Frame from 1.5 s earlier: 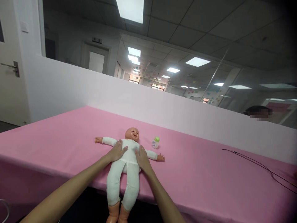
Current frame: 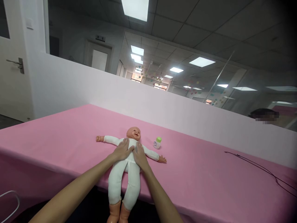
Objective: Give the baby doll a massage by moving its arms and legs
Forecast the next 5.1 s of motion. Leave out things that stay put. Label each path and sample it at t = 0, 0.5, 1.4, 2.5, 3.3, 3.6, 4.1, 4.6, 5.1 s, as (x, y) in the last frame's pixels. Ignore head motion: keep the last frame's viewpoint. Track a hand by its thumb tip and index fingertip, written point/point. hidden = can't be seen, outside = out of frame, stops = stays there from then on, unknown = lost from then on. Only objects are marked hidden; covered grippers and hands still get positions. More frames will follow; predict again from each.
left hand: (134, 146)/(129, 140) (128, 159)/(127, 148) (124, 159)/(122, 149) (101, 185)/(106, 179) unknown
right hand: (134, 147)/(137, 142) (135, 160)/(138, 153) (139, 159)/(140, 153) (161, 145)/(159, 145) (158, 141)/(159, 144) (139, 144)/(138, 150) (158, 144)/(159, 149) (139, 145)/(137, 150) (160, 146)/(161, 152)

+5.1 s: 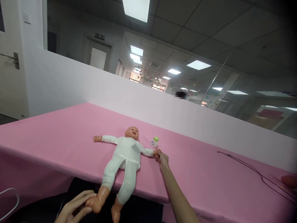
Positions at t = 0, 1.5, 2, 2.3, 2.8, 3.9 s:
left hand: (92, 205)/(97, 196) (120, 148)/(121, 147) (110, 170)/(113, 165) (100, 197)/(104, 190) (115, 149)/(117, 147) (98, 194)/(101, 185)
right hand: (157, 145)/(158, 150) (141, 145)/(139, 151) (155, 136)/(155, 141) (156, 141)/(155, 145) (145, 141)/(144, 144) (157, 140)/(155, 144)

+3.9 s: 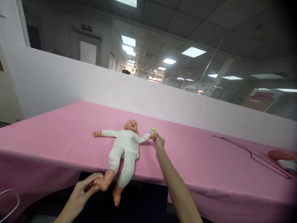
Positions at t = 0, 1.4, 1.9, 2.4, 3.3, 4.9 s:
left hand: (101, 183)/(104, 175) (100, 172)/(101, 174) unknown
right hand: (155, 130)/(153, 135) (153, 159)/(150, 163) (135, 186)/(124, 184) (155, 183)/(149, 173) (141, 201)/(137, 184) unknown

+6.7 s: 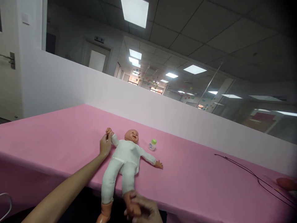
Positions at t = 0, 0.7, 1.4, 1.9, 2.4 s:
left hand: (111, 134)/(113, 137) (107, 133)/(110, 139) (112, 134)/(113, 139) (124, 147)/(125, 145) (108, 133)/(110, 140)

